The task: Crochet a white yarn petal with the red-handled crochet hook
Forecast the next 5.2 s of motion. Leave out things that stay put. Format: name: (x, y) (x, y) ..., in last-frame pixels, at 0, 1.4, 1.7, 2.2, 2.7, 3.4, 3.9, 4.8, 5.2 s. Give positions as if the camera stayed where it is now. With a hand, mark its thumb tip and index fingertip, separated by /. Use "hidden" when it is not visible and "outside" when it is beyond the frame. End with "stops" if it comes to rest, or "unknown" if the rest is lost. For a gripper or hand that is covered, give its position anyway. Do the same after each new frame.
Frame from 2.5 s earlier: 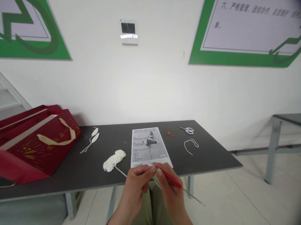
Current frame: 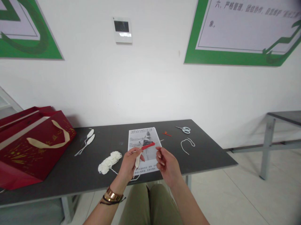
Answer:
red-handled crochet hook: (149, 146) (149, 156) (151, 158) (152, 160) (152, 164) (153, 169) hidden hidden hidden
white crocheted petal in progress: (138, 160) (137, 174) (140, 177) (142, 178) (139, 181) (141, 181) (141, 182) (156, 201) (153, 205)
left hand: (141, 149)/(143, 147) (143, 157)/(144, 156) (146, 159)/(147, 158) (147, 160)/(150, 164) (148, 164)/(149, 163) (148, 166)/(149, 159) (144, 172)/(142, 182) (145, 159)/(151, 159) (116, 160)/(126, 149)
right hand: (161, 148)/(157, 149) (142, 146)/(142, 144) (144, 147)/(148, 148) (145, 144)/(148, 147) (150, 157)/(141, 150) (150, 167)/(149, 171) (154, 171)/(153, 175) (162, 183)/(161, 184) (159, 187)/(160, 190)

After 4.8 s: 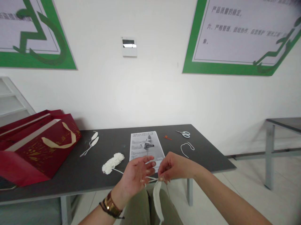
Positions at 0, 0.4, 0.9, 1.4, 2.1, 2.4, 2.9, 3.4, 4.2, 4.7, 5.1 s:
red-handled crochet hook: hidden hidden hidden hidden (146, 174) (149, 177) (149, 184) (154, 182) (157, 183) (159, 181) (160, 184)
white crocheted petal in progress: (157, 197) (154, 200) (150, 188) (135, 175) (132, 185) (130, 185) (128, 191) (129, 203) (144, 190) (145, 185) (144, 189)
left hand: (146, 159)/(152, 159) (122, 158)/(130, 148) (138, 160)/(142, 166) (140, 168)/(141, 151) (139, 170)/(131, 151) (138, 172)/(133, 151) (137, 175)/(131, 153) (143, 182)/(137, 156) (145, 181)/(139, 159) (147, 177)/(141, 158) (149, 181)/(145, 163)
right hand: (161, 180)/(161, 182) (160, 184)/(160, 187) (156, 174)/(157, 177) (144, 165)/(143, 168) (142, 178)/(139, 176) (146, 179)/(144, 176) (150, 190)/(147, 178) (161, 177)/(159, 178) (154, 183)/(153, 180) (155, 180)/(152, 176) (152, 191)/(151, 180)

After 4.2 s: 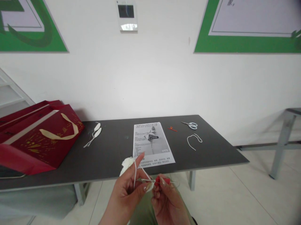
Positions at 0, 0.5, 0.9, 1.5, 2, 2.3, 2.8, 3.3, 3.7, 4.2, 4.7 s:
red-handled crochet hook: (163, 181) (165, 177) (166, 180) (167, 187) (165, 187) (165, 187) (162, 181) (158, 185) (160, 185) (160, 181) (159, 179)
white crocheted petal in progress: (149, 188) (149, 183) (149, 185) (148, 189) (145, 188) (146, 189) (142, 191) (143, 189) (143, 193) (146, 186) (144, 186)
left hand: (149, 179)/(142, 154) (152, 175)/(144, 152) (154, 178)/(149, 156) (151, 183)/(147, 158) (147, 180)/(145, 162) (147, 181)/(145, 162) (146, 178)/(139, 159) (145, 180)/(134, 160) (146, 180)/(135, 161) (147, 176)/(135, 158) (147, 176)/(135, 158)
right hand: (160, 180)/(159, 177) (161, 177)/(158, 171) (157, 187)/(156, 175) (154, 179)/(152, 189) (151, 180)/(152, 192) (152, 185)/(148, 188) (156, 176)/(156, 180) (152, 184)/(152, 185) (154, 185)/(153, 186) (154, 182)/(153, 180) (154, 179)/(152, 179)

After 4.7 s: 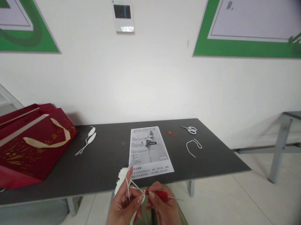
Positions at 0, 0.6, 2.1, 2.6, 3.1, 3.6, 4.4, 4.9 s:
red-handled crochet hook: (157, 194) (159, 197) (160, 192) (158, 194) (164, 208) (165, 212) (165, 208) (164, 204)
white crocheted petal in progress: (140, 202) (139, 208) (140, 215) (139, 217) (148, 221) outside (148, 223) (149, 219)
left hand: (144, 191)/(131, 168) (144, 192)/(132, 169) (146, 202)/(134, 170) (146, 204)/(134, 170) (150, 218)/(143, 175) (150, 221)/(147, 181) (150, 215)/(142, 176) (151, 213)/(139, 173)
right hand: (151, 194)/(149, 193) (150, 196)/(150, 194) (158, 187)/(156, 193) (154, 207)/(154, 196) outside/(161, 214) outside/(160, 214) (161, 210)/(157, 207) (158, 206)/(155, 204)

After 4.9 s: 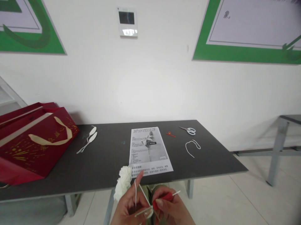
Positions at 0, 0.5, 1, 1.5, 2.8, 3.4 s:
red-handled crochet hook: (163, 200) (161, 198) (163, 195) (165, 194) (173, 188) (181, 194)
white crocheted petal in progress: (149, 214) (141, 212) (143, 210) (142, 217) (141, 221) outside
left hand: (151, 207)/(139, 171) (148, 196)/(136, 167) (151, 194)/(139, 166) (154, 197)/(141, 165) (153, 201)/(142, 168) (154, 204)/(143, 169)
right hand: (157, 201)/(154, 200) (155, 211)/(152, 194) (155, 196)/(154, 193) (159, 191)/(156, 191) (175, 181)/(169, 187) (182, 185)/(176, 195)

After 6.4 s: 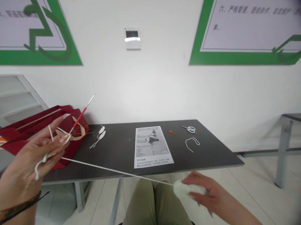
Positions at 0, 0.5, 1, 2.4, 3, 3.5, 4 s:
red-handled crochet hook: hidden hidden (107, 94) (102, 109) (97, 95) (85, 92) hidden
white crocheted petal in progress: hidden hidden (80, 126) (92, 142) (83, 126) (74, 121) hidden
white yarn skein: (189, 191) (173, 163) (169, 163) (160, 159) (155, 157) (165, 143) (173, 142)
right hand: (188, 193)/(183, 187) (174, 166)/(173, 160) (165, 166)/(169, 161) (157, 157)/(157, 147) (155, 159)/(152, 145) (163, 145)/(162, 141) (171, 141)/(170, 138)

